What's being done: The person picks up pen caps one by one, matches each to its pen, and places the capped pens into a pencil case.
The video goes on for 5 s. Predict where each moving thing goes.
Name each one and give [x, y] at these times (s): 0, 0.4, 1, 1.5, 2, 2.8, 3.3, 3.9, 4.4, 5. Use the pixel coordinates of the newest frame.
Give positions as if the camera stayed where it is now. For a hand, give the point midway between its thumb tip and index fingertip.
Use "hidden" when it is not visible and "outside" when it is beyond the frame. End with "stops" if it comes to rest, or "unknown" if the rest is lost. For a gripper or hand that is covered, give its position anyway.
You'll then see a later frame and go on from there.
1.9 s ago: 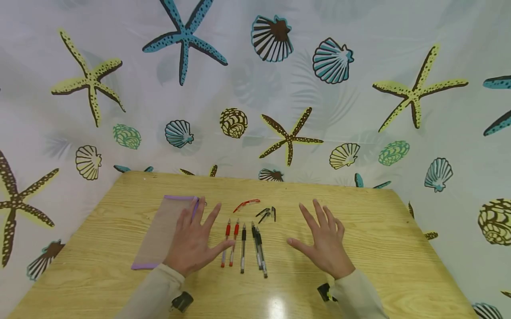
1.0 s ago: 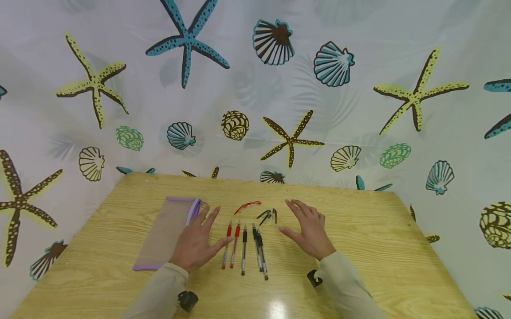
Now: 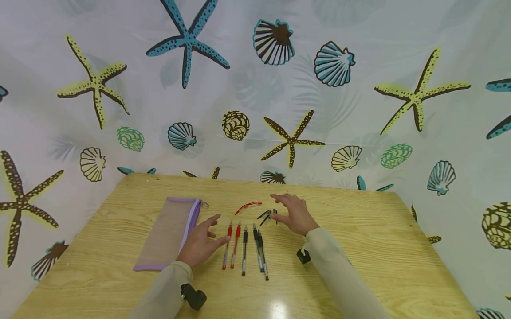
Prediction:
left hand: [228, 222] [229, 226] [228, 230] stops
right hand: [271, 203] [267, 202] [261, 202] [256, 201] [253, 201] [250, 202] [248, 203] stops

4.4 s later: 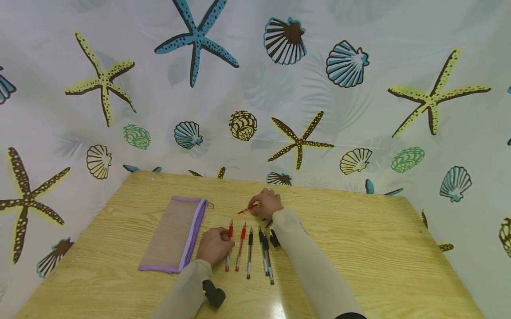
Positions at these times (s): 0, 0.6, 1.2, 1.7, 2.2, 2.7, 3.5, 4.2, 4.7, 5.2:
red pen cap: [247, 209] [247, 208] [247, 210] [246, 209] [246, 209] [245, 210] [244, 212] [241, 213] [239, 215] [238, 216]

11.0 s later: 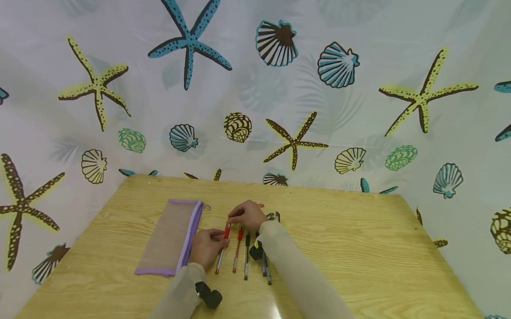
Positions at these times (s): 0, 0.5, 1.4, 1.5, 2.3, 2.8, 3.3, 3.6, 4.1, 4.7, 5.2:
left hand: [230, 232] [229, 232] [228, 232] [228, 232] [231, 227] [238, 228] [241, 231] stops
right hand: [231, 216] [231, 218] [230, 221] [230, 221] [234, 215] [243, 210] [253, 204] [259, 201] stops

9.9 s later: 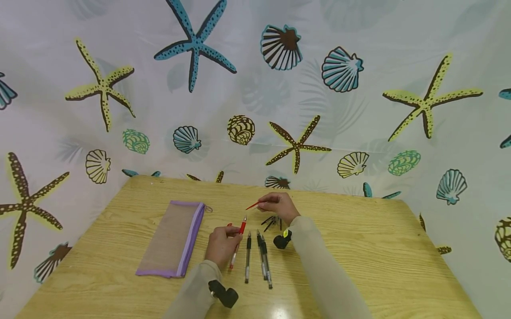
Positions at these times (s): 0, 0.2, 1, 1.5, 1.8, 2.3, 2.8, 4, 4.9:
red pen cap: [253, 206] [252, 206] [249, 210] [249, 213] [248, 215] [246, 215] stops
right hand: [261, 201] [259, 201] [256, 201] [253, 205] [252, 206] [249, 205] stops

